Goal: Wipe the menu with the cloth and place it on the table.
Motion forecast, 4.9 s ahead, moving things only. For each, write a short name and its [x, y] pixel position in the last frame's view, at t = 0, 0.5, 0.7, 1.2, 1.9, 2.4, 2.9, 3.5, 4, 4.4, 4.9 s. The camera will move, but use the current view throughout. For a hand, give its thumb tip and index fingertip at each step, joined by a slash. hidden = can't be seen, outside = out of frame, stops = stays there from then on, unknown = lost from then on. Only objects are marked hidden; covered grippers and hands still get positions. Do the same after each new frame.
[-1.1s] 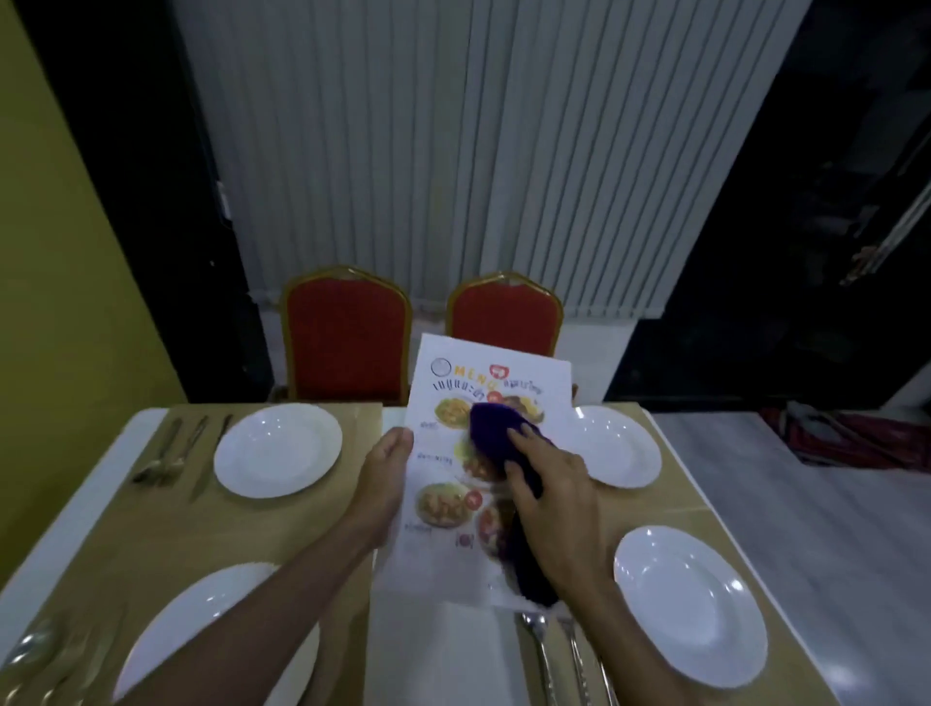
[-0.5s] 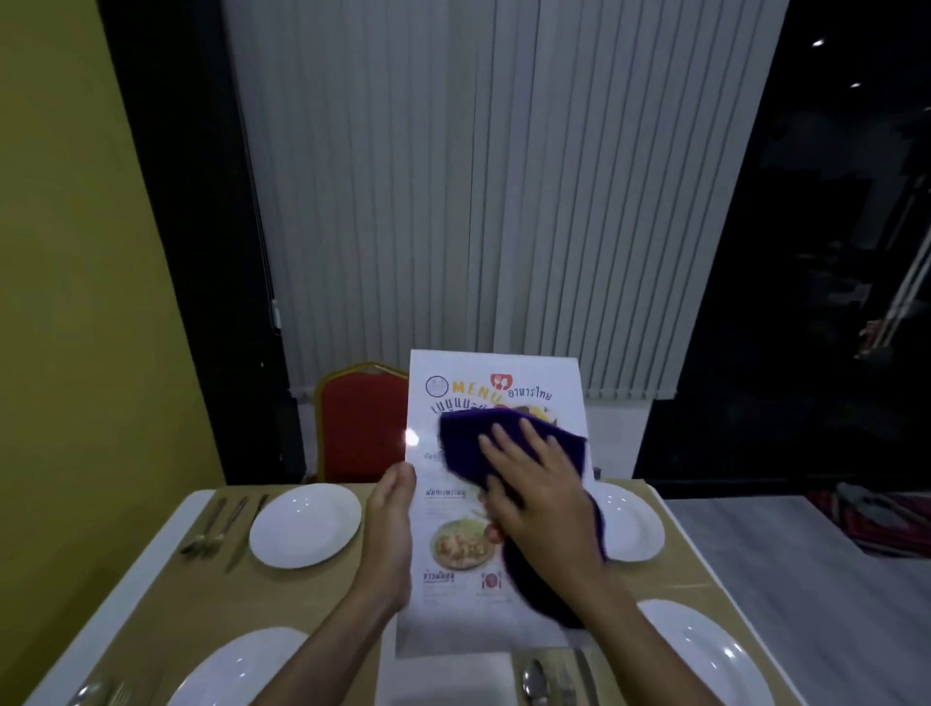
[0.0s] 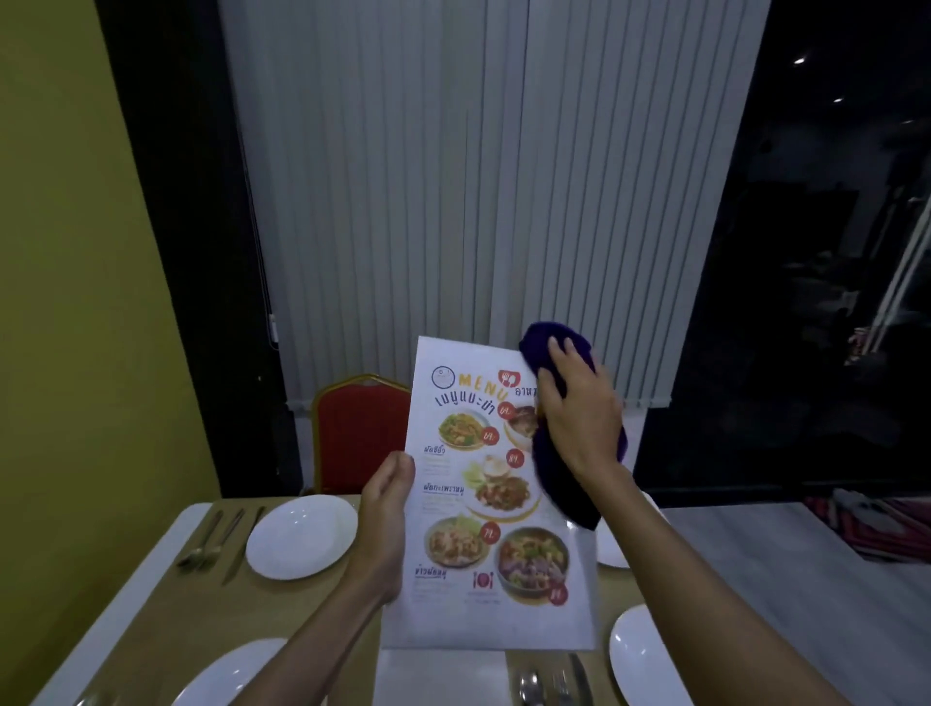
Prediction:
white Thai food menu stand: [493, 489] [507, 490] [477, 479] [474, 476] [438, 489] [410, 512] [365, 492] [373, 493] [373, 508] [386, 528] [420, 513]
dark purple cloth: [572, 419] [485, 458] [538, 485] [485, 583] [529, 566] [495, 582] [472, 653] [448, 669] [455, 643] outside outside
left hand: [410, 454]/[434, 466] [419, 457]/[436, 443] [394, 457]/[412, 450] [390, 446]/[406, 443] [355, 474]/[383, 476] [336, 513]/[361, 513] [307, 498]/[325, 494] [324, 496]/[340, 493] [321, 512]/[335, 507] [335, 527]/[351, 526] [372, 521]/[384, 524]
right hand: [548, 370]/[559, 338] [441, 445]/[433, 411] [504, 463]/[502, 426] [459, 613]/[424, 600] [515, 556]/[505, 523] [483, 594]/[464, 544] [462, 618]/[479, 609] [427, 649]/[422, 628] [432, 648]/[412, 631] outside [473, 574]/[484, 547]

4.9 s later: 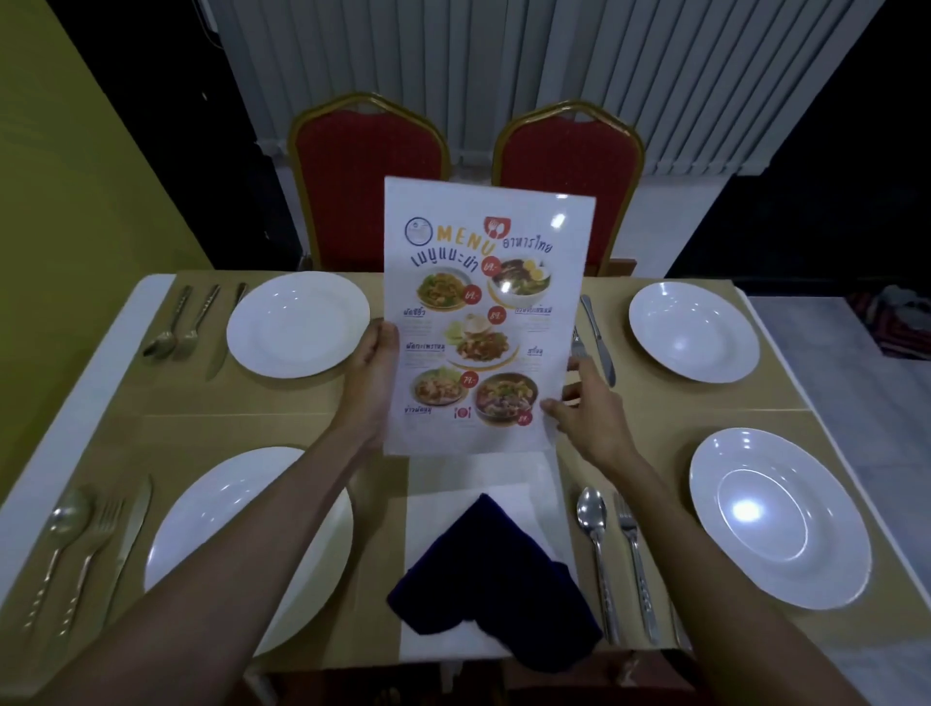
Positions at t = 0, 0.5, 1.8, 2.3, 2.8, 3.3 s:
white Thai food menu stand: [480, 329] [493, 335] [493, 347] stops
dark purple cloth: [492, 585] [492, 585] [507, 560] [506, 486] [509, 438] [494, 541]
left hand: [393, 326]/[412, 331] [415, 340]/[428, 342] [457, 545]/[437, 539] [505, 457]/[520, 442] [478, 421]/[496, 403] [457, 551]/[472, 535]
right hand: [541, 399]/[556, 365] [549, 391]/[557, 361] [524, 517]/[528, 502] [552, 487]/[497, 411] [552, 438]/[537, 412] [545, 566]/[546, 532]

